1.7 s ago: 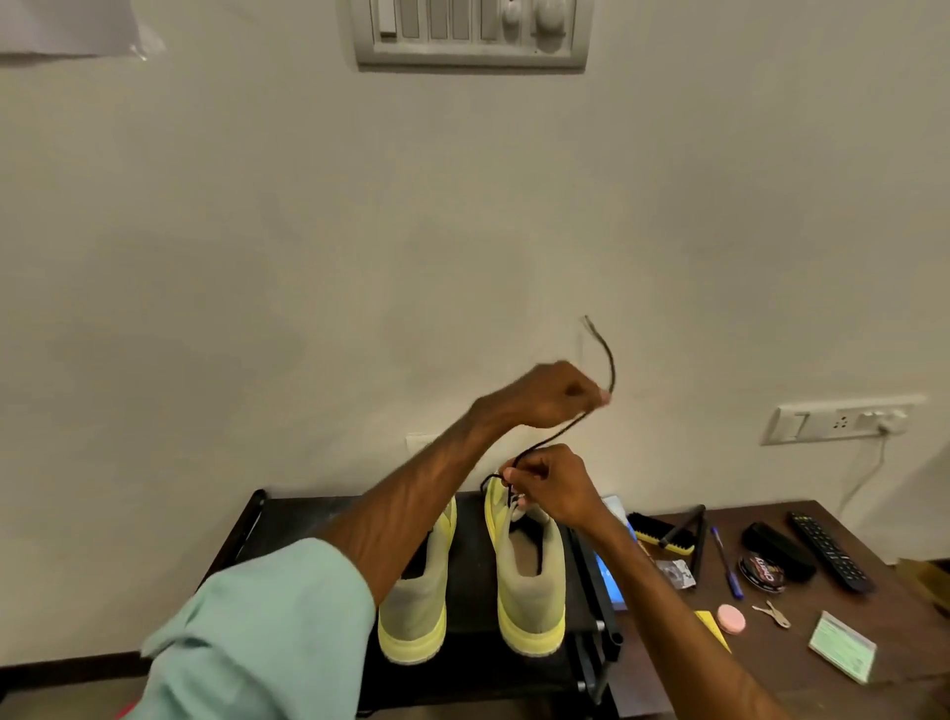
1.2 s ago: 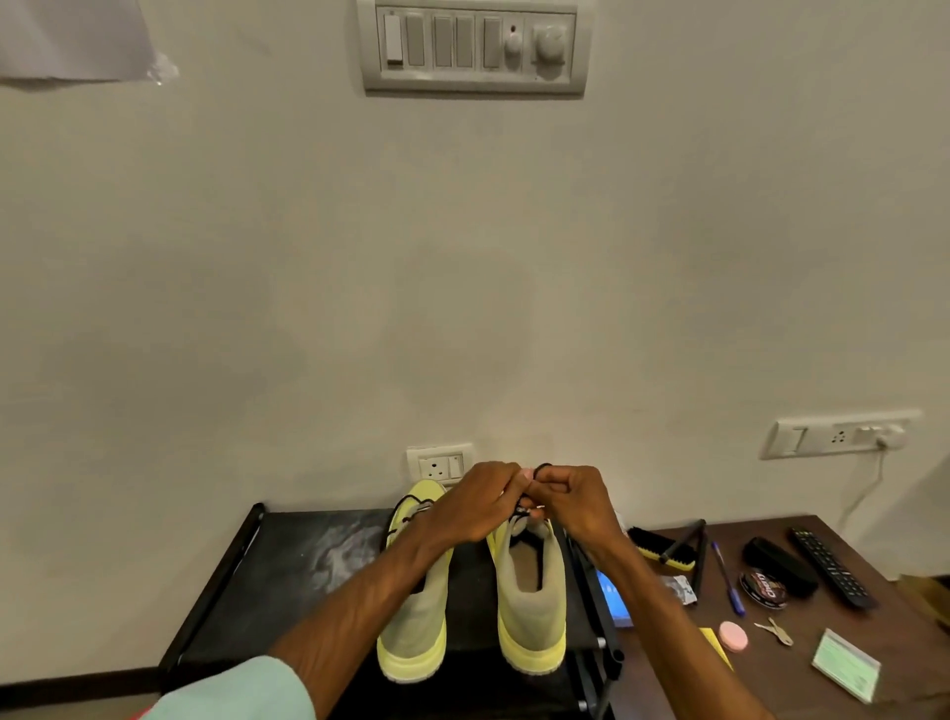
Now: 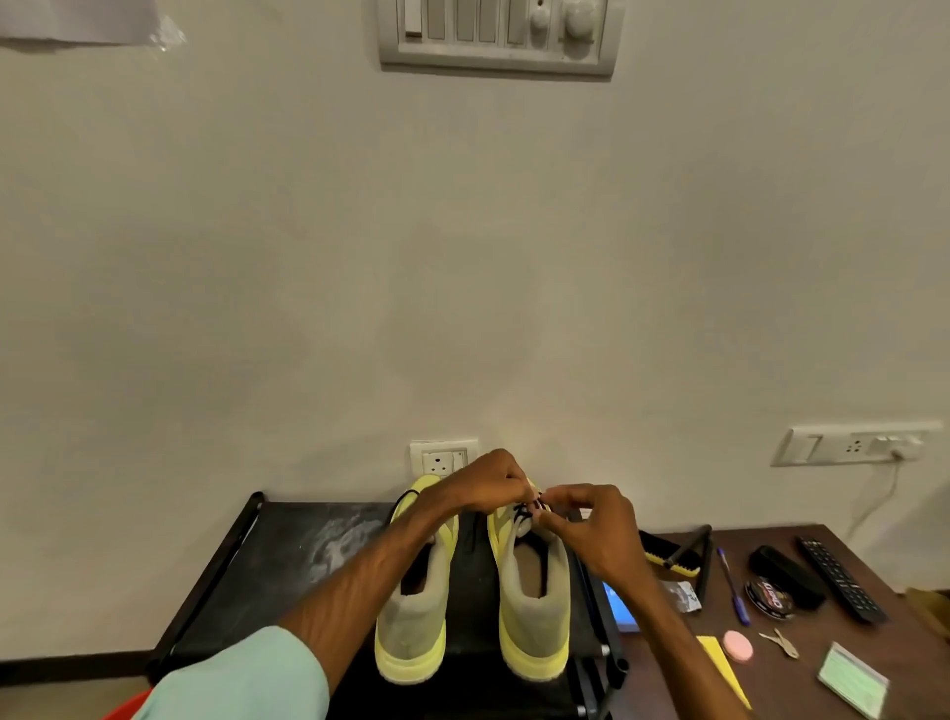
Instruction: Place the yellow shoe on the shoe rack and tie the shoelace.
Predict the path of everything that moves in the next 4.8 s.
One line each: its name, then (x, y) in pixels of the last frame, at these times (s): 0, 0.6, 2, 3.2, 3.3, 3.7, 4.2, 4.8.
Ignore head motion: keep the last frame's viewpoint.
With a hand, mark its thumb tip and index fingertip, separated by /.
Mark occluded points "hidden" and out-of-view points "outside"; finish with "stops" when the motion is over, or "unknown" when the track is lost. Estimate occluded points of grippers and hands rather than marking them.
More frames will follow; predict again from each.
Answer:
black shoelace: (531, 506) (546, 486) (534, 517) stops
left hand: (532, 498)/(521, 512) (527, 493)/(513, 506) (520, 513)/(514, 514) (520, 502)/(518, 507) (521, 501)/(519, 505) (516, 505)/(513, 504) (508, 494)/(515, 517) (531, 490)/(526, 504)
right hand: (539, 515)/(539, 506) (599, 455)/(589, 471) (559, 522)/(551, 517) (556, 518)/(551, 511) (552, 518)/(547, 511) (557, 520)/(554, 519) (553, 501)/(554, 518) (574, 489)/(571, 488)

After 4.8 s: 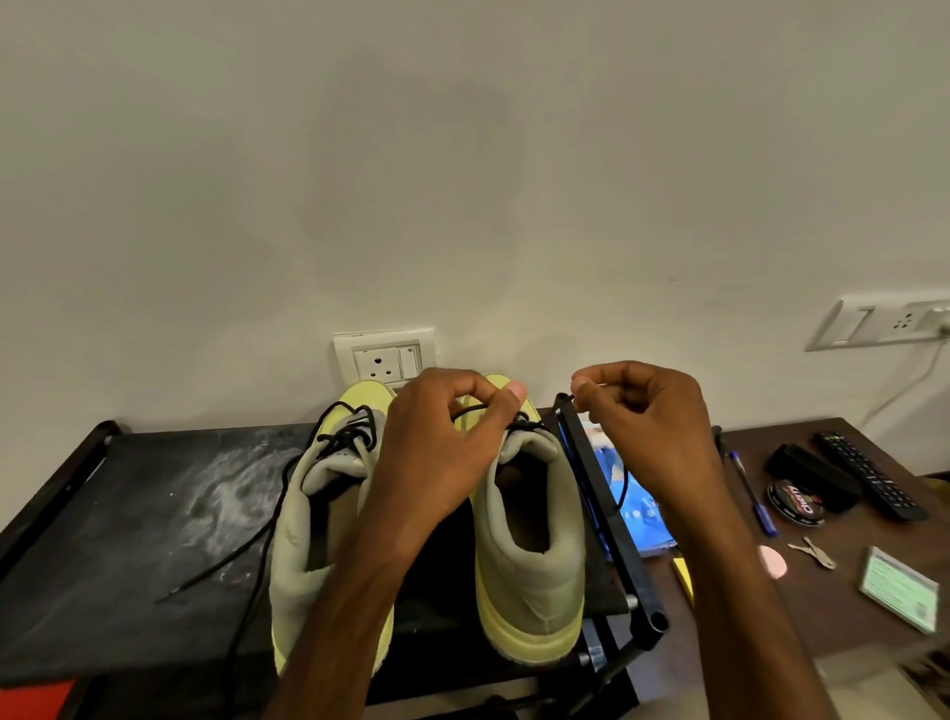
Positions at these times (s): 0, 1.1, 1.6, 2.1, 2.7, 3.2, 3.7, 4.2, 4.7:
black shoelace: (527, 422) (545, 390) (515, 387) (512, 414) (521, 406) (512, 418) (526, 409) (522, 423) (519, 403)
left hand: (519, 381)/(512, 406) (524, 384)/(527, 385) (525, 389)/(526, 386) (505, 396)/(518, 389) (487, 416)/(476, 413) (488, 411)/(501, 403) (519, 385)/(500, 410) (525, 378)/(533, 403) (540, 409)/(532, 399)
right hand: (584, 379)/(580, 378) (577, 422)/(581, 428) (542, 368)/(517, 319) (526, 376)/(519, 393) (616, 358)/(602, 358) (543, 411)/(505, 402) (544, 395)/(542, 405) (534, 425)/(520, 429) (540, 393)/(524, 397)

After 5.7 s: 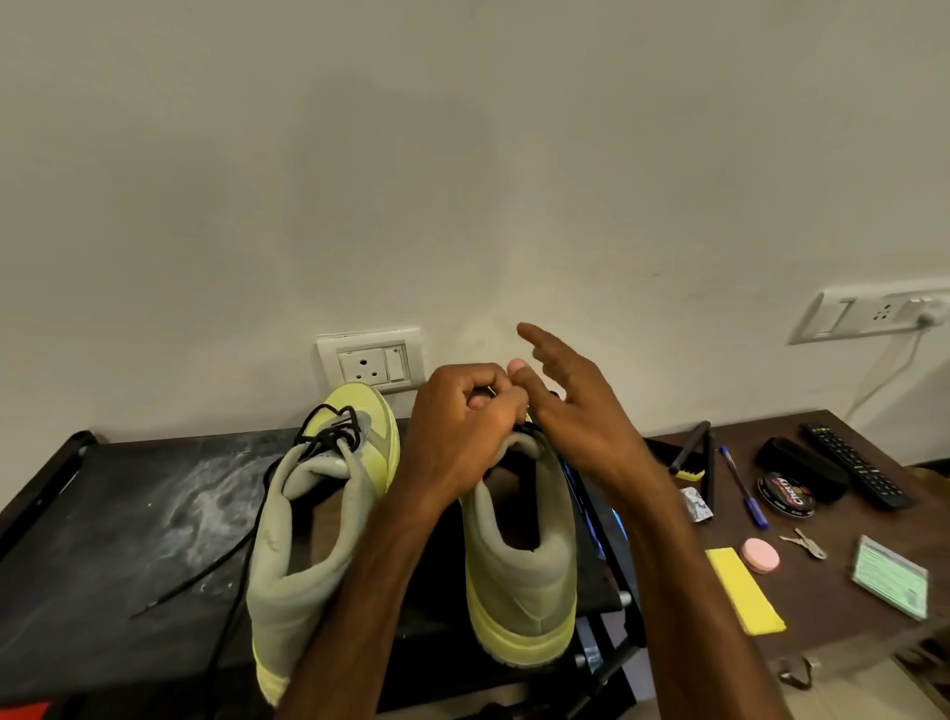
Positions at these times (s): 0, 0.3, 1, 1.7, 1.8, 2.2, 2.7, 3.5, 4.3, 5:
left hand: (517, 396)/(524, 419) (510, 387)/(506, 403) (504, 375)/(511, 397) (508, 369)/(514, 391) (504, 367)/(509, 389) (510, 368)/(511, 391) (472, 384)/(500, 399) (510, 410)/(505, 405) (524, 392)/(520, 373) (506, 401)/(515, 388)
right hand: (513, 363)/(514, 321) (527, 387)/(520, 381) (512, 392)/(519, 410) (514, 380)/(543, 429) (506, 381)/(520, 417) (526, 395)/(518, 396) (518, 394)/(515, 395) (518, 397)/(513, 391) (526, 400)/(515, 395) (512, 411)/(518, 402)

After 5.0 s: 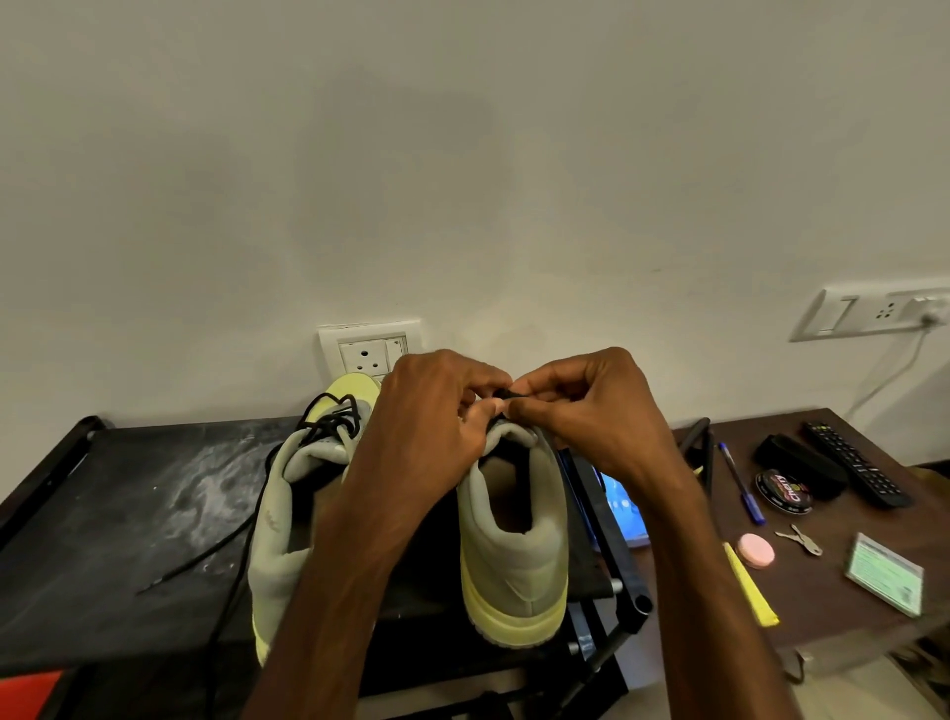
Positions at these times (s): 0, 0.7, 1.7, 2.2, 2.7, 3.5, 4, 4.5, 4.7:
black shoelace: (502, 399) (501, 405) (516, 409) stops
left hand: (504, 393)/(513, 380) (494, 386)/(500, 376) (463, 382)/(480, 370) (448, 378)/(469, 376) (481, 399)/(485, 395) (489, 390)/(494, 384) (482, 403)/(484, 377) (482, 383)/(485, 382) (457, 368)/(461, 366)
right hand: (510, 403)/(516, 394) (508, 398)/(514, 389) (551, 412)/(547, 419) (548, 440)/(548, 455) (538, 402)/(545, 416) (534, 436)/(542, 433) (557, 445)/(561, 438) (544, 435)/(548, 437) (563, 456)/(567, 468)

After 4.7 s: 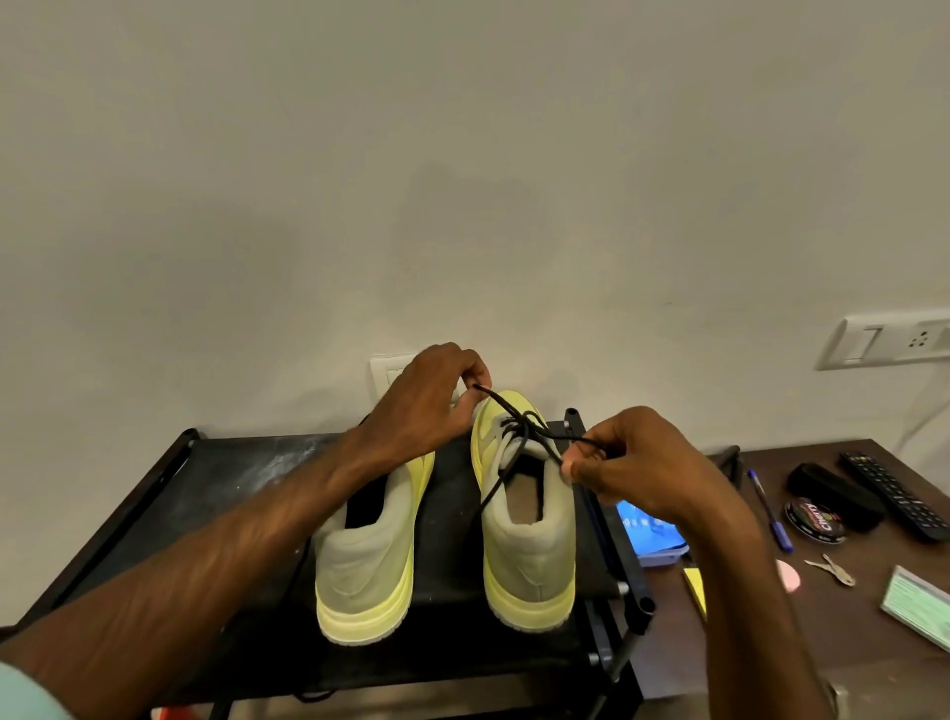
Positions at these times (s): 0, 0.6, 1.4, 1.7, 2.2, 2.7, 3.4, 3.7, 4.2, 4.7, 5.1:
left hand: (482, 390)/(485, 388) (517, 417)/(521, 414) (503, 408)/(508, 412) (501, 408)/(504, 410) (517, 413)/(523, 408) (505, 402)/(505, 400) (483, 384)/(477, 382) (469, 383)/(461, 382) (506, 427)/(544, 406) (504, 431)/(524, 421) (504, 421)/(521, 420)
right hand: (570, 465)/(573, 475) (534, 457)/(560, 445) (568, 454)/(562, 449) (594, 460)/(587, 461) (543, 437)/(534, 417) (526, 444)/(527, 421) (529, 453)/(524, 429) (529, 454)/(524, 428) (476, 449)/(532, 436) (541, 458)/(541, 435) (576, 451)/(554, 440)

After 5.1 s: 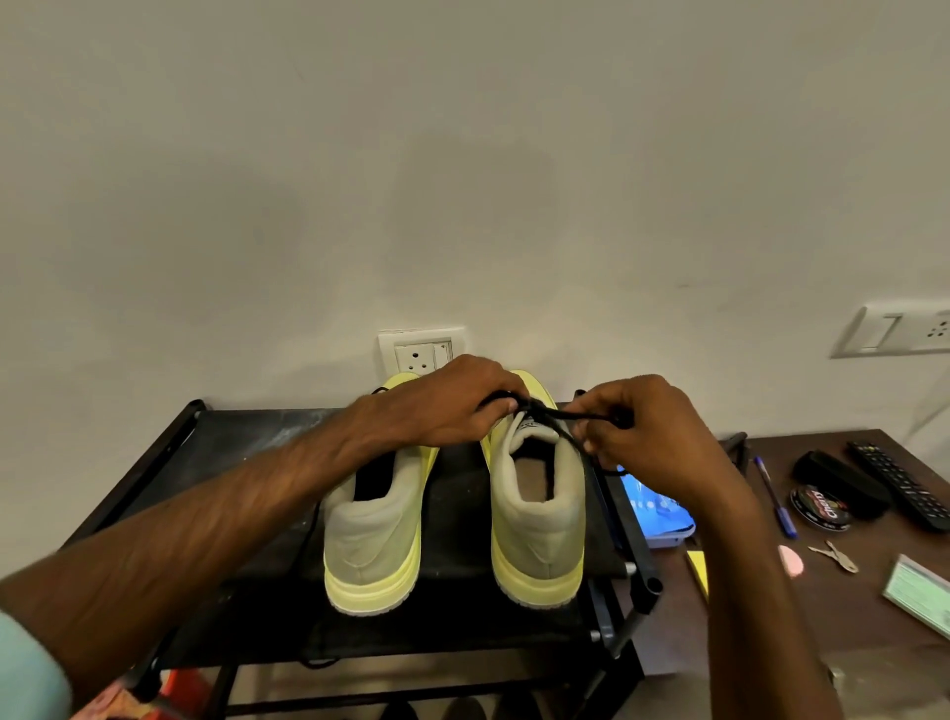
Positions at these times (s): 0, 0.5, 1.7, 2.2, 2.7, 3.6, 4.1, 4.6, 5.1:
yellow and grey sneaker: (536, 497) (536, 497) (536, 497) (536, 497) (517, 497) (538, 484) stops
black shoelace: (537, 410) (538, 411) (533, 414) (510, 429) stops
left hand: (515, 398)/(532, 399) (511, 400)/(535, 402) (491, 432)/(492, 440) (484, 390)/(497, 382) (404, 421)/(413, 407) (363, 438)/(364, 423) (375, 433)/(372, 433) (355, 438)/(348, 435) (354, 439)/(348, 413)
right hand: (588, 430)/(566, 419) (554, 434)/(555, 411) (572, 437)/(558, 425) (639, 420)/(599, 384) (534, 442)/(494, 432) (401, 452)/(403, 433) (404, 469)/(401, 444) (395, 472)/(408, 444) (380, 452)/(401, 451)

